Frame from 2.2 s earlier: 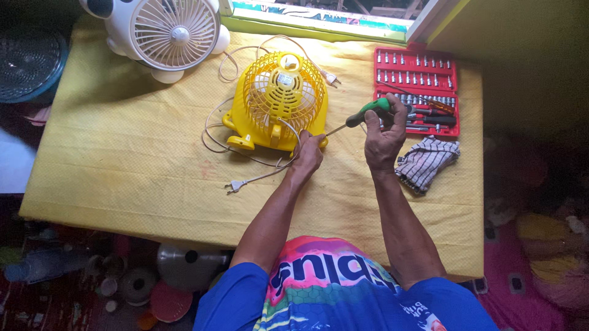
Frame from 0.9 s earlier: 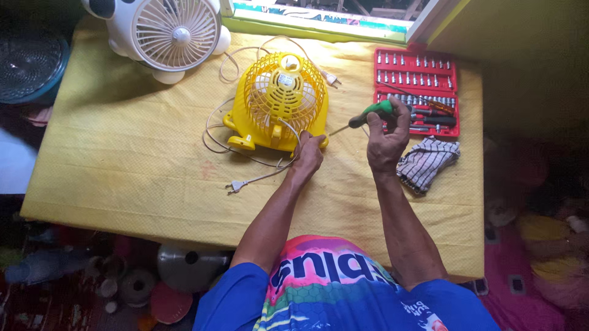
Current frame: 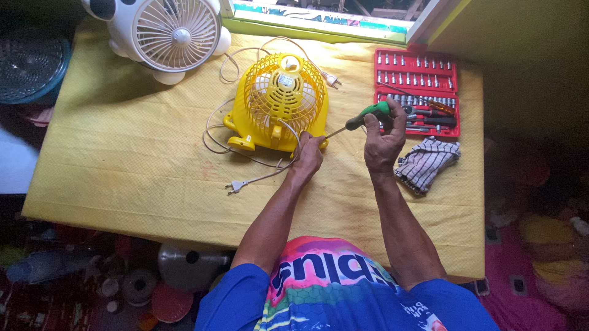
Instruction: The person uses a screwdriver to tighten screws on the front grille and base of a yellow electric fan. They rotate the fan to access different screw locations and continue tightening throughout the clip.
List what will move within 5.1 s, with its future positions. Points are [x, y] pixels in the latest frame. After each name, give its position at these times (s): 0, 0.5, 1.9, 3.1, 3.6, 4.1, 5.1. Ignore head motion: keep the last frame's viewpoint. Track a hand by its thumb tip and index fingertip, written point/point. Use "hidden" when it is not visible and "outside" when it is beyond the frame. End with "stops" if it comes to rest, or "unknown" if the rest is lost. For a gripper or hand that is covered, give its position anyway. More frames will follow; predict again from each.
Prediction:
green and black screwdriver: [359, 120] [358, 119] [336, 122] [333, 119] [332, 119] [333, 118] [338, 117]
right hand: [367, 117]/[387, 100] [366, 116]/[386, 99] [339, 117]/[346, 91] [335, 113]/[346, 87] [336, 115]/[343, 88] [344, 110]/[348, 85] [348, 109]/[358, 84]

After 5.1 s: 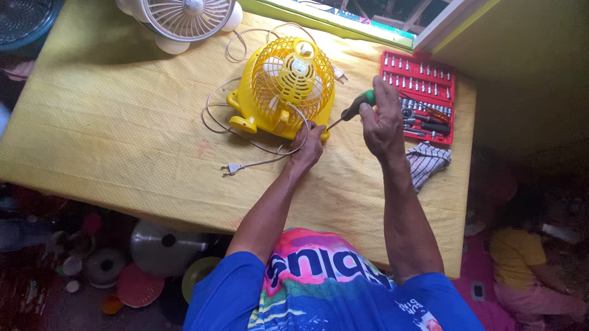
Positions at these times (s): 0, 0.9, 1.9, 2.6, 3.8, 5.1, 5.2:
left hand: [321, 134]/[323, 128] [321, 135]/[324, 128] [321, 134]/[324, 128] [319, 135]/[325, 127] [331, 130]/[330, 125] stops
right hand: [364, 103]/[378, 79] [354, 105]/[361, 83] [359, 107]/[365, 78] [352, 105]/[361, 78] [349, 110]/[354, 83] [349, 107]/[361, 82] [345, 107]/[360, 85]

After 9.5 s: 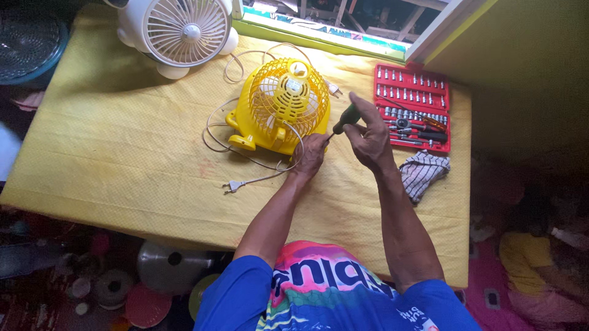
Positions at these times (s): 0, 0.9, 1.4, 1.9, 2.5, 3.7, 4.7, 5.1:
green and black screwdriver: [343, 123] [343, 126] [341, 126] [341, 127] [339, 129] [341, 130] [344, 134] [341, 140]
yellow electric fan: [283, 106] [282, 107] [282, 107] [282, 108] [280, 109] [282, 115] [282, 120] [281, 123]
left hand: [327, 143]/[328, 138] [303, 159]/[304, 142] [313, 158]/[313, 149] [313, 159]/[313, 148] [321, 160]/[315, 144] [300, 134]/[309, 99] [289, 133]/[309, 99] [291, 136]/[309, 102]
right hand: [343, 126]/[351, 93] [343, 123]/[351, 100] [339, 125]/[346, 104] [346, 125]/[350, 98] [341, 130]/[345, 103] [334, 127]/[345, 105] [343, 129]/[349, 99] [339, 130]/[346, 105]

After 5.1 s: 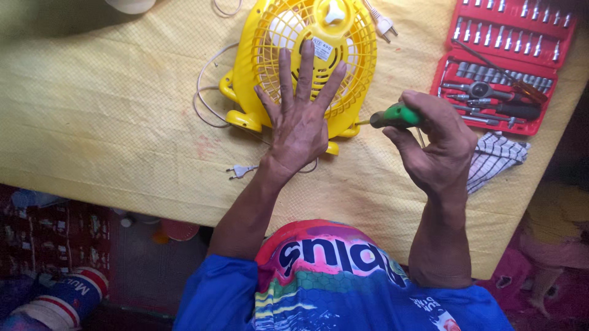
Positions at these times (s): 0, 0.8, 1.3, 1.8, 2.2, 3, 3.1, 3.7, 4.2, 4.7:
green and black screwdriver: [386, 118] [401, 145] [372, 159] stops
yellow electric fan: [303, 74] [312, 63] [317, 59] stops
left hand: [313, 114]/[346, 66] [318, 108]/[307, 73] [261, 141]/[257, 128] [229, 117]/[227, 113] [215, 73]/[212, 68] [232, 53]/[230, 48] [230, 51]/[230, 51] [233, 57]/[230, 53] [225, 58]/[228, 54] [228, 113]/[222, 85]
right hand: [387, 130]/[409, 98] [407, 139]/[430, 105] [361, 146]/[379, 122] [338, 135]/[344, 128] [235, 88]/[234, 80] [238, 63]/[234, 54] [239, 62]/[235, 54] [239, 60]/[236, 51] [228, 68]/[228, 57] [233, 125]/[233, 117]

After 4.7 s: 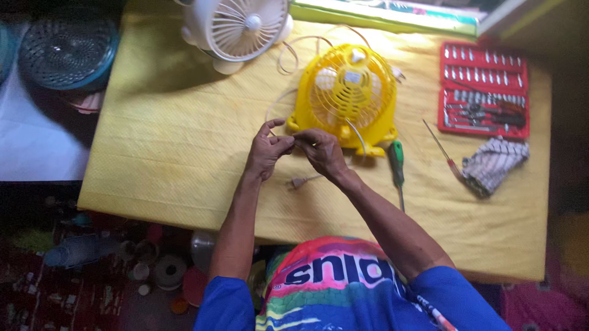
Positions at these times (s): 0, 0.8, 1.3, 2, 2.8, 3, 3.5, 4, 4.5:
left hand: [290, 138]/[283, 121] [377, 177]/[374, 165] [362, 155]/[358, 152] [364, 150]/[360, 149] [378, 140]/[378, 134] [379, 140]/[379, 135] stops
right hand: [298, 143]/[297, 137] [405, 161]/[405, 157] [388, 159]/[389, 154] [387, 153]/[387, 148] [397, 142]/[398, 138] [391, 139]/[392, 135] [390, 138]/[389, 134] [397, 139]/[398, 133] [406, 153]/[419, 130]

